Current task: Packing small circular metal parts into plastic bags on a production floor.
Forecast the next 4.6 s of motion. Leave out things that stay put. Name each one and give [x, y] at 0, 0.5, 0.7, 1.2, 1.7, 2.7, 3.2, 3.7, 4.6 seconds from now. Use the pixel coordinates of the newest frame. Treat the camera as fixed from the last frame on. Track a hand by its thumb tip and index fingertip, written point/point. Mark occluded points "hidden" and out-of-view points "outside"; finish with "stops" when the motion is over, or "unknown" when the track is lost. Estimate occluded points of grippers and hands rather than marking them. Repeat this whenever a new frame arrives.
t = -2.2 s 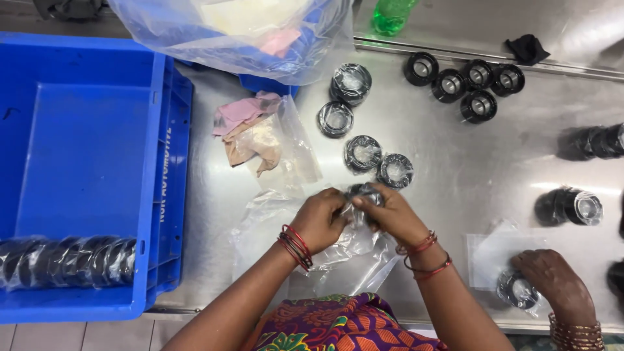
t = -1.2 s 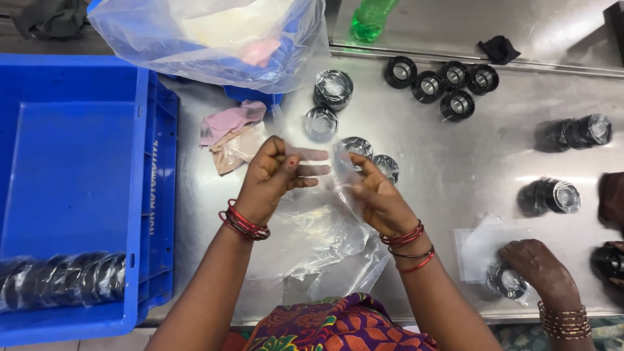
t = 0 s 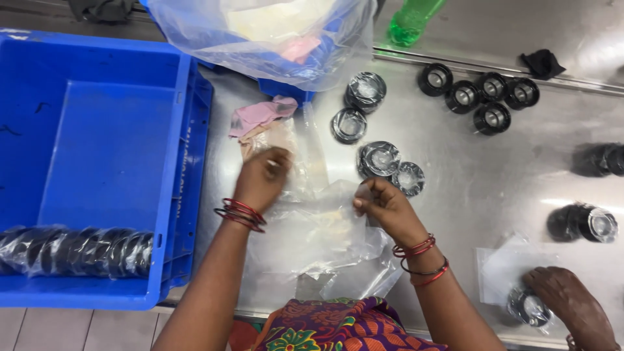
small clear plastic bag: [327, 216] [305, 230] [305, 230] hidden hidden hidden hidden hidden hidden
small clear plastic bag: [297, 156] [285, 152] [297, 132] [364, 202] [360, 217] [414, 264] [362, 241] [408, 220] [422, 237]
left hand: [288, 171]/[291, 158] [271, 132]/[267, 130] [261, 122]/[263, 121] [300, 193]/[317, 191] [308, 202]/[307, 205] [321, 252]/[325, 252] [351, 209]/[348, 207] [360, 215]/[347, 192] [335, 172]/[345, 184]
right hand: [356, 202]/[356, 195] [311, 133]/[315, 129] [343, 131]/[351, 126] [394, 174]/[400, 169] [381, 191]/[382, 183] [439, 241]/[438, 233] [362, 230]/[368, 224] [364, 217]/[379, 195] [345, 211]/[345, 195]

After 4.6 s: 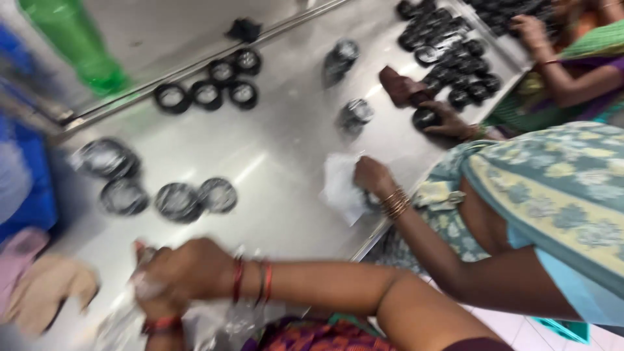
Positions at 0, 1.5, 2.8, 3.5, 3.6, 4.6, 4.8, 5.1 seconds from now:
black metal ring: [242, 95] [242, 95] [242, 95] [242, 95] [240, 92] [230, 259] [222, 266] [188, 280]
small clear plastic bag: [151, 288] [168, 295] [176, 278] [198, 287] [205, 286] [220, 290] [215, 295] [189, 298]
left hand: [137, 251]/[157, 252] [141, 271]/[140, 268] [157, 250]/[154, 251] [208, 274]/[184, 253] [205, 275]/[185, 257] [215, 280]/[211, 277] [208, 279]/[203, 275] [170, 289]/[169, 289]
right hand: [154, 286]/[140, 275] [171, 262]/[172, 266] [184, 245]/[172, 247] [236, 118]/[253, 74] [234, 115]/[248, 73] [242, 264]/[214, 238] [230, 266]/[220, 242] [230, 282]/[198, 245]

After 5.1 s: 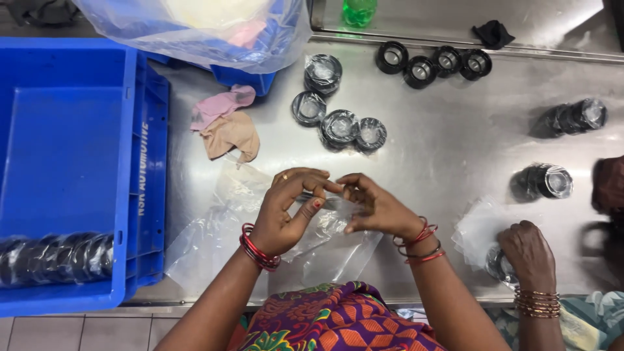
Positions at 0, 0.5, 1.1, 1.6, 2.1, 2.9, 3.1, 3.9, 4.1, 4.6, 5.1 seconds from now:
black metal ring: [327, 200] [329, 178] [336, 180] [365, 128] [371, 130] stops
black metal ring: [420, 71] [420, 71] [420, 71] [420, 71] [420, 71] [420, 71] [420, 71] [420, 71] [420, 71] [414, 98] [356, 201]
small clear plastic bag: [322, 213] [344, 183] [339, 190] [366, 128] [371, 130] stops
small clear plastic bag: hidden hidden hidden [293, 204] [304, 198] [319, 207] [320, 207] [327, 197] [319, 207] [325, 210] [330, 216]
left hand: [323, 196]/[322, 195] [345, 162]/[341, 163] [324, 203]/[328, 193] [271, 196]/[280, 186] [304, 192]/[294, 182] [324, 183]/[321, 176] [326, 184]/[322, 183] [324, 193]/[321, 167] [317, 206]/[319, 174] [324, 197]/[318, 193] [320, 201]/[320, 197]
right hand: [345, 226]/[339, 180] [325, 212]/[326, 158] [350, 185]/[341, 180] [377, 142]/[372, 127] [316, 183]/[320, 172] [330, 189]/[328, 191] [330, 194]/[333, 194] [356, 180]/[358, 176] [400, 102]/[407, 91] [399, 109]/[422, 83] [365, 215]/[357, 178]

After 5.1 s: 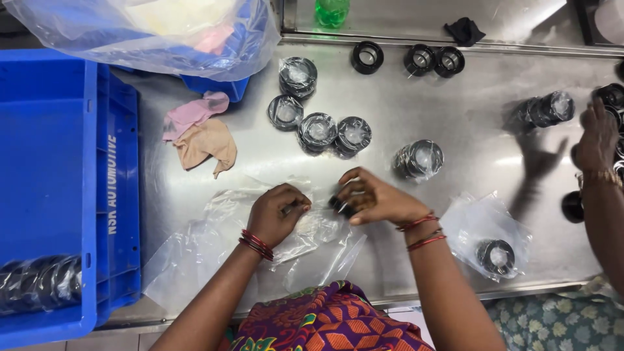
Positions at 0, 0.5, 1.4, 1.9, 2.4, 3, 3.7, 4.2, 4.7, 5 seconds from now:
black metal ring: [342, 206] [301, 195] [317, 183] [298, 145] [281, 109] [289, 109] stops
small clear plastic bag: [317, 222] [300, 208] [319, 190] [298, 149] [282, 109] [289, 109] stops
small clear plastic bag: hidden hidden hidden hidden [252, 220] [258, 216] [289, 216] [282, 203] [291, 201] [291, 211]
left hand: [306, 207]/[306, 203] [292, 188]/[291, 188] [305, 205]/[302, 199] [273, 190]/[271, 178] [220, 241]/[213, 233] [263, 218]/[236, 201] [289, 203]/[287, 196] [248, 177]/[235, 169] [264, 202]/[254, 199] [289, 197]/[279, 167]
right hand: [352, 219]/[342, 181] [319, 230]/[315, 185] [319, 186]/[319, 179] [295, 152]/[298, 141] [274, 130]/[284, 111] [271, 208]/[268, 213] [297, 200]/[301, 208] [312, 189]/[310, 197] [324, 184]/[318, 195] [304, 210]/[326, 224]

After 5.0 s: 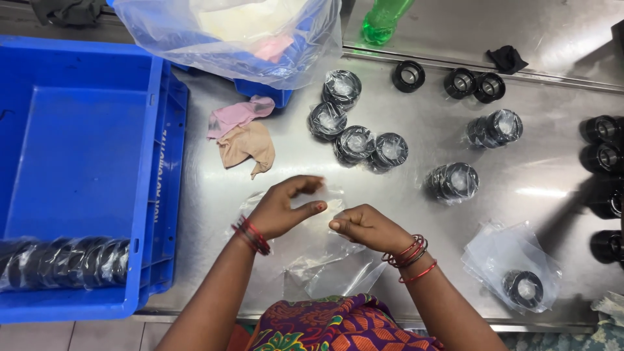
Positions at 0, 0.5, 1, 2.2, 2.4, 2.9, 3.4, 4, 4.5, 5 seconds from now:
black metal ring: [408, 76] [408, 76] [408, 76] [408, 76] [408, 76] [408, 76] [408, 76] [401, 72] [377, 191] [354, 198]
small clear plastic bag: [322, 219] [341, 219] [341, 214] [331, 206] [323, 201] [325, 197] [326, 202] [326, 224] [334, 220] [339, 218]
left hand: [323, 205]/[314, 175] [319, 170]/[330, 195] [326, 178]/[333, 184] [318, 174]/[316, 164] [323, 180]/[312, 181] [321, 195]/[317, 192] [315, 201]/[316, 193] [317, 215]/[317, 207] [323, 212]/[323, 210] [327, 214]/[326, 210]
right hand: [335, 220]/[354, 235] [330, 182]/[340, 194] [359, 177]/[358, 187] [347, 213]/[355, 212] [341, 223]/[342, 205] [343, 203]/[344, 193] [348, 210]/[348, 209] [384, 88]/[412, 63] [389, 206]/[375, 164] [344, 208]/[346, 188]

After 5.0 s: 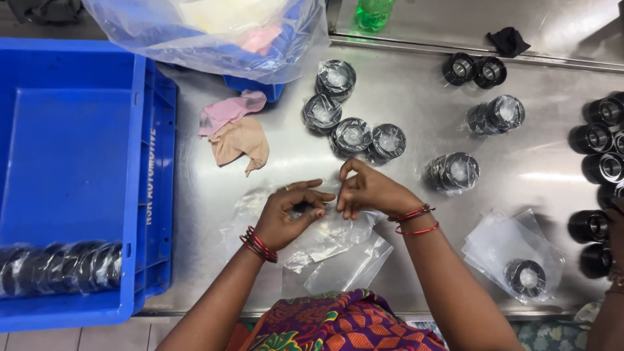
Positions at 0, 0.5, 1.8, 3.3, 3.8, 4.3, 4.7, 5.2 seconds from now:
black metal ring: [351, 195] [319, 202] [356, 131] stops
black metal ring: [459, 68] [459, 68] [459, 68] [459, 68] [455, 68] [432, 101] [403, 165] [339, 213]
small clear plastic bag: [336, 216] [336, 211] [356, 131] stops
small clear plastic bag: hidden [309, 245] [306, 224] [324, 223] [331, 212] [322, 213] [332, 217] [317, 227]
left hand: [323, 214]/[322, 210] [338, 207]/[334, 202] [307, 217]/[299, 212] [318, 208]/[315, 205] [305, 221]/[300, 185] [294, 212]/[294, 208] [312, 213]/[309, 202] [308, 219]/[309, 211]
right hand: [340, 206]/[342, 185] [323, 214]/[327, 186] [323, 206]/[316, 205] [341, 210]/[347, 209] [447, 87]/[467, 56] [425, 118]/[442, 86] [405, 188]/[401, 144] [353, 229]/[331, 194]

